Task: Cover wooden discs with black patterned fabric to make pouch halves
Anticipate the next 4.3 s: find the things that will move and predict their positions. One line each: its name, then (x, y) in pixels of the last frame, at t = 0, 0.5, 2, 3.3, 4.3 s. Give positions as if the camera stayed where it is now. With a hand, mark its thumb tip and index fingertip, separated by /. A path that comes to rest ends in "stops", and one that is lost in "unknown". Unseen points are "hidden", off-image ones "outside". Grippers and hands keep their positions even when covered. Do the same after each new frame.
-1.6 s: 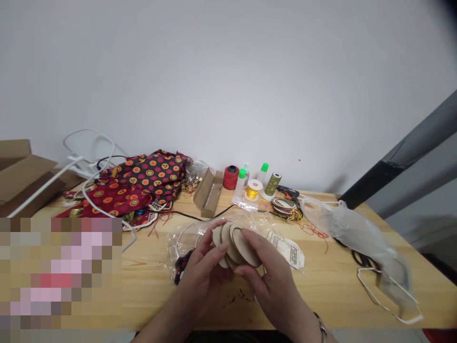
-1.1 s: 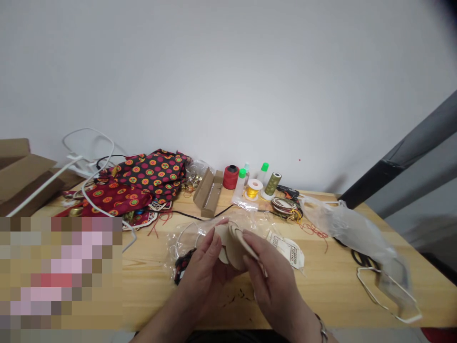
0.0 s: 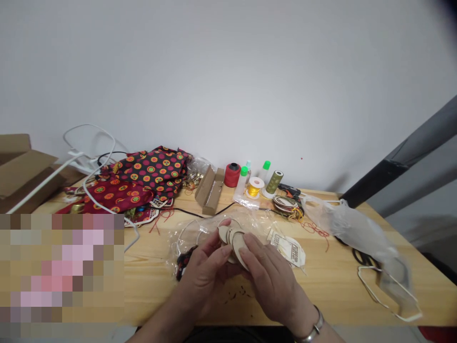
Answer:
stack of wooden discs: (235, 241) (277, 250) (287, 258) (245, 251) (242, 251)
large clear plastic bag: (196, 235) (196, 235) (207, 238) (205, 241) (204, 239)
octagonal wooden piece: hidden (278, 280) (278, 280) (278, 280) (294, 260)
wooden cutout with lattice pattern: (288, 249) (288, 249) (268, 230) hidden hidden
black patterned fabric piece: (184, 262) (184, 262) (168, 246) (170, 247) (168, 243)
left hand: (233, 243)/(232, 220) (234, 261)/(231, 227) (238, 250)/(242, 249) (238, 251)/(244, 232) (233, 249)/(245, 238)
right hand: (252, 271)/(240, 251) (284, 262)/(287, 237) (290, 240)/(277, 221) (286, 251)/(279, 235) (296, 249)/(295, 251)

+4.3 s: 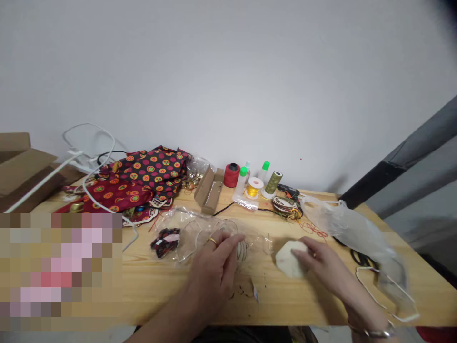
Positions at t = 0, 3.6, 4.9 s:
right hand: (294, 249)/(293, 251) (242, 234)/(241, 243) (240, 285)/(236, 261)

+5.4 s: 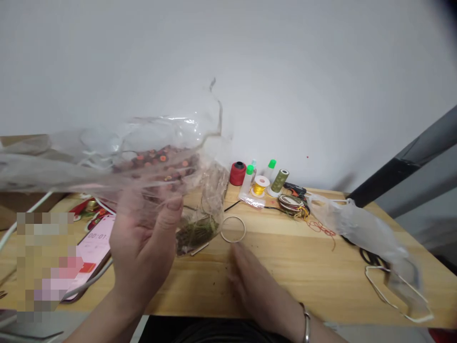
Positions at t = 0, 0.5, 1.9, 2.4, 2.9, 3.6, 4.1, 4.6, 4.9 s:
stack of wooden discs: hidden hidden hidden hidden hidden (248, 254) (249, 261) (220, 203) (139, 106)
large clear plastic bag: (154, 167) (164, 181) (231, 212) (237, 218) (251, 226) (250, 210) (249, 242) (215, 191) (132, 80)
thin wooden hoops: (232, 230) (229, 223) hidden (247, 207) (262, 209) (248, 225) (251, 229) (206, 175) (109, 82)
packet of dried green herbs: (196, 233) (200, 234) (224, 247) (219, 249) (237, 252) (258, 234) (265, 245) (223, 181) (127, 93)
left hand: (180, 195)/(172, 175) (184, 200)/(173, 182) (230, 230)/(210, 199) (232, 236)/(219, 211) (227, 226)/(228, 225) (245, 247)/(240, 222) (238, 256)/(221, 223) (192, 222)/(184, 207) (212, 233)/(211, 224)
right hand: (235, 276)/(228, 246) (225, 237)/(223, 238) unknown

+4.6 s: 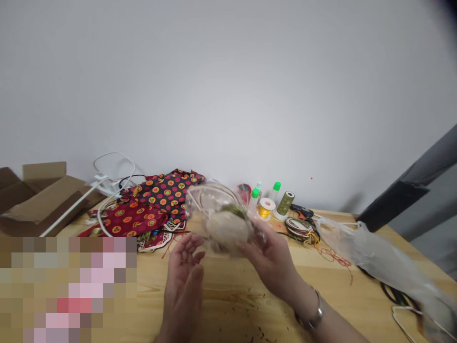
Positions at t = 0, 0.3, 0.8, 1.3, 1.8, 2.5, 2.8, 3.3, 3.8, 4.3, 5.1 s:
stack of wooden discs: (227, 230) (156, 139) (166, 181) stops
large clear plastic bag: (223, 217) (152, 118) (129, 164) stops
thin wooden hoops: (214, 202) (134, 123) (156, 181) (156, 181) (156, 181) (156, 181) (156, 181) hidden hidden hidden hidden
packet of dried green herbs: (233, 211) (150, 134) hidden hidden hidden hidden hidden hidden hidden hidden hidden
small clear bag of beads: (259, 223) (259, 223) (259, 223) (259, 223) (257, 223) (252, 262) (233, 215) (252, 244) (272, 258) (294, 280) (280, 262)
small narrow cardboard box: (226, 212) (226, 212) (226, 212) (226, 212) (226, 212) (226, 212) (226, 212) (226, 205) (220, 222) (255, 282) (253, 260)
left hand: (201, 255)/(193, 237) (221, 266)/(219, 255) (238, 275)/(235, 263) (224, 235)/(215, 230) (216, 220)/(217, 221) (236, 267)/(245, 262) (229, 218)/(224, 215) (227, 227)/(225, 218) (213, 255)/(216, 255) (224, 306)/(228, 317) (228, 269)/(229, 272)
right hand: (238, 239)/(236, 219) (188, 155)/(177, 137) (271, 272)/(276, 288) (284, 249)/(278, 245) (270, 230)/(266, 234) (260, 264)/(254, 252) (264, 256)/(260, 248) (249, 235)/(250, 220) (267, 241)/(266, 225) (285, 261)/(288, 266) (273, 242)/(278, 252)

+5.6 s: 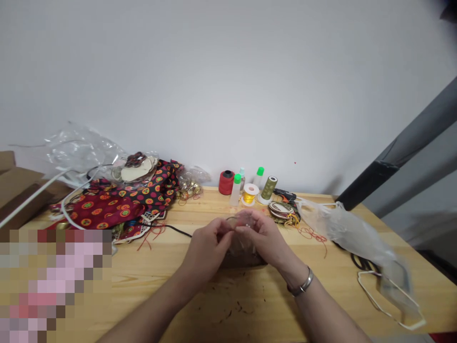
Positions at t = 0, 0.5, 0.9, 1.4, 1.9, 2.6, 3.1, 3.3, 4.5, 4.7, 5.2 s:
small clear bag of beads: (241, 236) (237, 237) (238, 235) (241, 241) (242, 241) (250, 207) (245, 209) (250, 205) (246, 198) stops
left hand: (235, 231)/(233, 236) (239, 231)/(235, 232) (231, 224)/(234, 232) (231, 244)/(232, 229) (228, 241)/(228, 241) (221, 245)/(220, 250) (223, 248)/(221, 252) (221, 248)/(220, 254) (230, 238)/(231, 244) (229, 238)/(229, 244) (226, 238)/(227, 244)
right hand: (237, 228)/(236, 219) (243, 231)/(238, 221) (243, 232)/(244, 218) (263, 228)/(254, 216) (265, 224)/(254, 211) (267, 217)/(254, 214) (251, 225)/(244, 200) (261, 212)/(255, 205) (258, 200)/(245, 195) (251, 210)/(246, 190) (264, 193)/(254, 188)

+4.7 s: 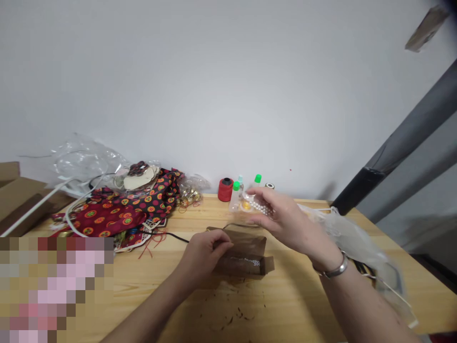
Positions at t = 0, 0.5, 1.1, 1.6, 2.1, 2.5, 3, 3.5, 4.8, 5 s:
small clear bag of beads: (250, 203) (247, 202) (247, 204) (246, 208) (247, 208) (246, 209) (245, 213) (246, 215) (242, 216) (246, 214)
left hand: (229, 243)/(230, 250) (227, 244)/(227, 250) (226, 245)/(228, 249) (239, 211)/(243, 206) (236, 200)/(238, 196) (235, 200)/(236, 197) (240, 203)/(242, 200) (240, 206)/(240, 200) unknown
right hand: (250, 216)/(245, 197) (261, 200)/(253, 195) (263, 193)/(258, 198) (253, 201)/(245, 205) (265, 203)/(260, 211) (264, 202)/(260, 209) (256, 203)/(245, 204) (254, 205)/(249, 208) (264, 212)/(259, 217) (269, 209)/(265, 214)

